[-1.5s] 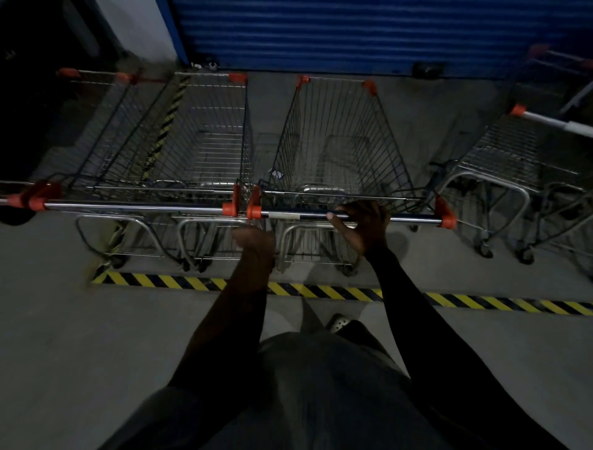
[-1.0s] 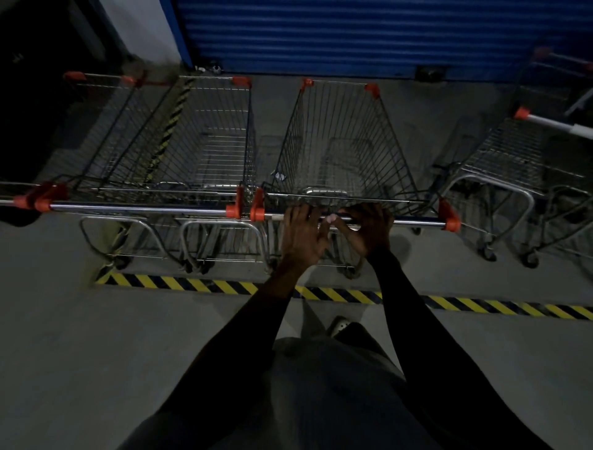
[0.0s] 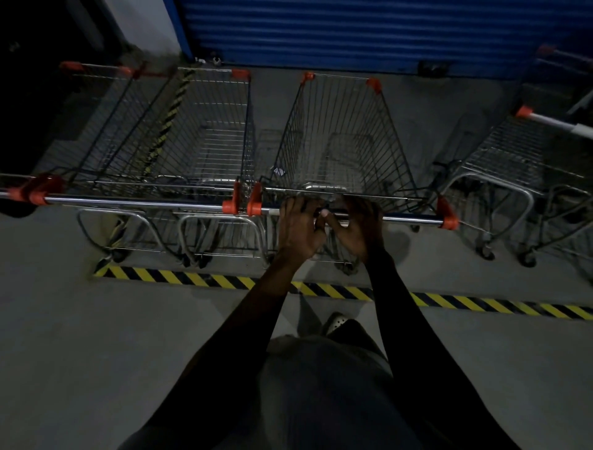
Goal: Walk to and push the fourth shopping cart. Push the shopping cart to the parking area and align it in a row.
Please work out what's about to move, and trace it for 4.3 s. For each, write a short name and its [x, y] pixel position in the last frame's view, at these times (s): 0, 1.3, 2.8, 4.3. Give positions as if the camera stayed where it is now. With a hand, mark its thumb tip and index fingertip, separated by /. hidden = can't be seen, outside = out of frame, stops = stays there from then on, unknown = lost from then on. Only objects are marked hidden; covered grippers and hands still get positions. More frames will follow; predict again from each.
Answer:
wire shopping cart with red corners and white handle label: [526, 155] [526, 155] [549, 125] [466, 83]
left hand: [319, 218]/[318, 205] [534, 247]/[538, 233] outside/[575, 131] [504, 91]/[480, 93]
right hand: [328, 210]/[339, 201] [548, 268]/[562, 258] outside [527, 91]/[535, 93]

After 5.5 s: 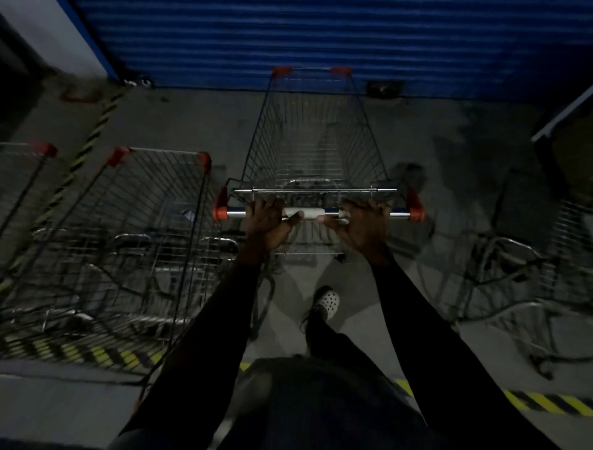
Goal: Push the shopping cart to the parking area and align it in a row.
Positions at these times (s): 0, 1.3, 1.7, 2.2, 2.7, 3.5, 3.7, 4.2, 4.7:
wire shopping cart with red corners and white handle label: [313, 153] [283, 314] [283, 328] [285, 316] [294, 224] [327, 230] [326, 264] [331, 225] [323, 135]
left hand: [300, 213]/[279, 211] [268, 410]/[244, 369] [265, 422]/[243, 385] [262, 403]/[242, 369] [268, 296]/[252, 278] [302, 308]/[283, 294] [294, 344]/[274, 318] [302, 292]/[282, 279] [293, 183]/[278, 179]
right hand: [321, 215]/[342, 208] [297, 402]/[328, 377] [295, 425]/[328, 388] [291, 407]/[325, 390] [292, 299]/[323, 291] [324, 316]/[352, 310] [321, 355]/[352, 345] [329, 299]/[360, 299] [312, 193]/[336, 190]

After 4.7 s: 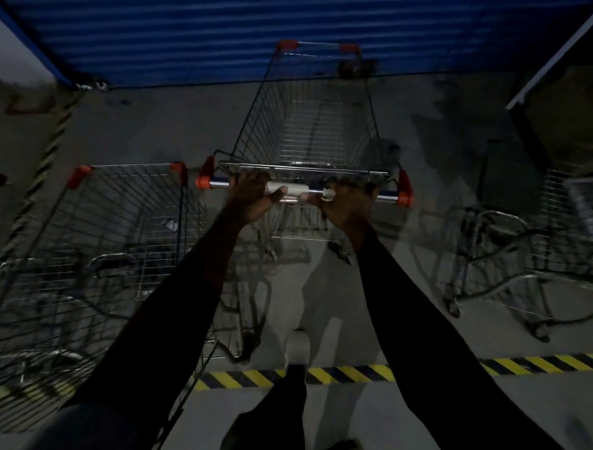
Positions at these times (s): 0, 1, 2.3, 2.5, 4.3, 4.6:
wire shopping cart with red corners and white handle label: [310, 133] [310, 311] [309, 415] [308, 421] [303, 430] [304, 430]
left hand: [284, 190]/[265, 185] [290, 403]/[266, 374] outside outside unknown
right hand: [305, 197]/[330, 191] [318, 407]/[350, 379] outside outside outside outside

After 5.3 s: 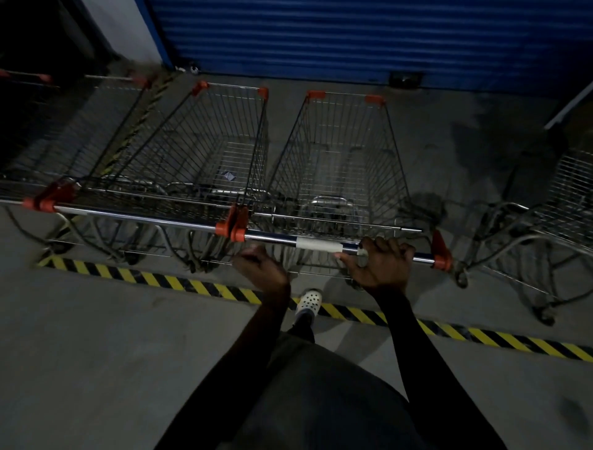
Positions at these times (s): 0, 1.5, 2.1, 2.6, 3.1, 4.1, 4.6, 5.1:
wire shopping cart with red corners and white handle label: [339, 179] [336, 179] [336, 179] [336, 179] [335, 177] [336, 178] [338, 178] [326, 193]
left hand: [253, 242]/[256, 246] [311, 242]/[306, 236] [290, 243]/[286, 240] [219, 227]/[239, 208] [211, 228]/[237, 213] [314, 249]/[318, 244] [322, 250]/[321, 243] [406, 250]/[408, 241]
right hand: [340, 251]/[368, 251] [339, 247]/[367, 245] [339, 253]/[367, 251] [340, 251]/[366, 252] [340, 252]/[365, 248] [341, 251]/[366, 249] [343, 249]/[365, 244] [450, 262]/[470, 257]

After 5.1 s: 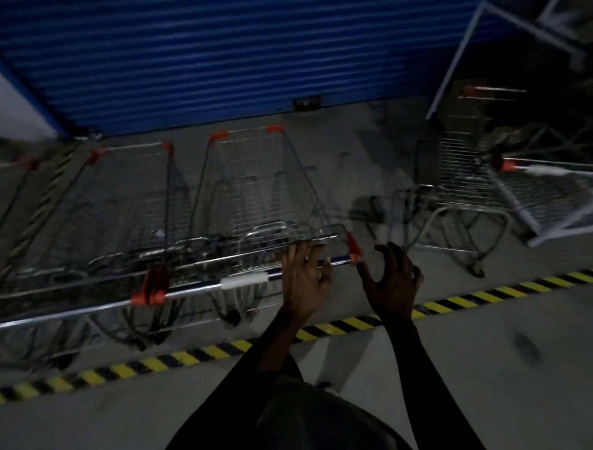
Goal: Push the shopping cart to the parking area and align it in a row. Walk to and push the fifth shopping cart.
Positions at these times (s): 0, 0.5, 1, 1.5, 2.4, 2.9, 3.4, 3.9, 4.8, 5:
wire shopping cart with one red front corner: [486, 167] [486, 167] [486, 167] [491, 168] [443, 157] [409, 149] [390, 129] [366, 113] [355, 137] [355, 142]
left hand: [323, 261]/[323, 251] [424, 242]/[420, 224] [523, 178]/[522, 172] [571, 174]/[554, 170] [531, 161]/[502, 167] [468, 157]/[445, 162] [435, 127]/[413, 136] [400, 102]/[380, 113] [396, 141]/[379, 150] [403, 153]/[380, 162]
right hand: [362, 259]/[379, 249] [445, 246]/[461, 243] [535, 195]/[546, 196] outside [542, 166]/[546, 163] [494, 151]/[496, 157] [455, 129]/[463, 129] [423, 98]/[430, 102] [424, 138]/[430, 139] [433, 146]/[437, 149]

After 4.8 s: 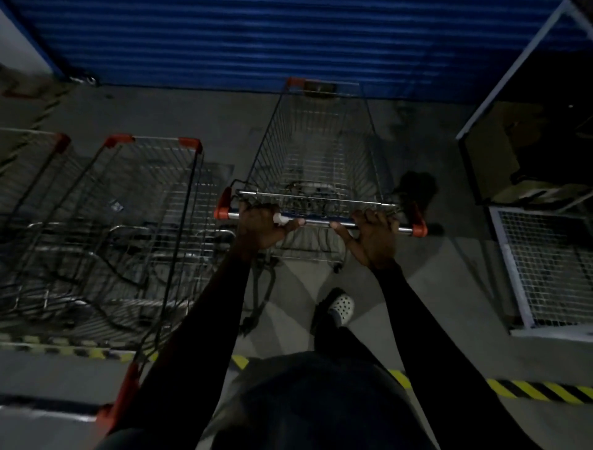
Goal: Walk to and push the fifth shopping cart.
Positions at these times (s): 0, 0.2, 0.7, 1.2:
wire shopping cart with one red front corner: [320, 162] [313, 181] [309, 233] [312, 296]
left hand: [298, 218]/[271, 223] [292, 242]/[265, 242] [287, 299]/[258, 294] [287, 373]/[249, 374]
right hand: [337, 223]/[355, 222] [333, 247]/[351, 244] [332, 306]/[355, 300] [335, 378]/[359, 356]

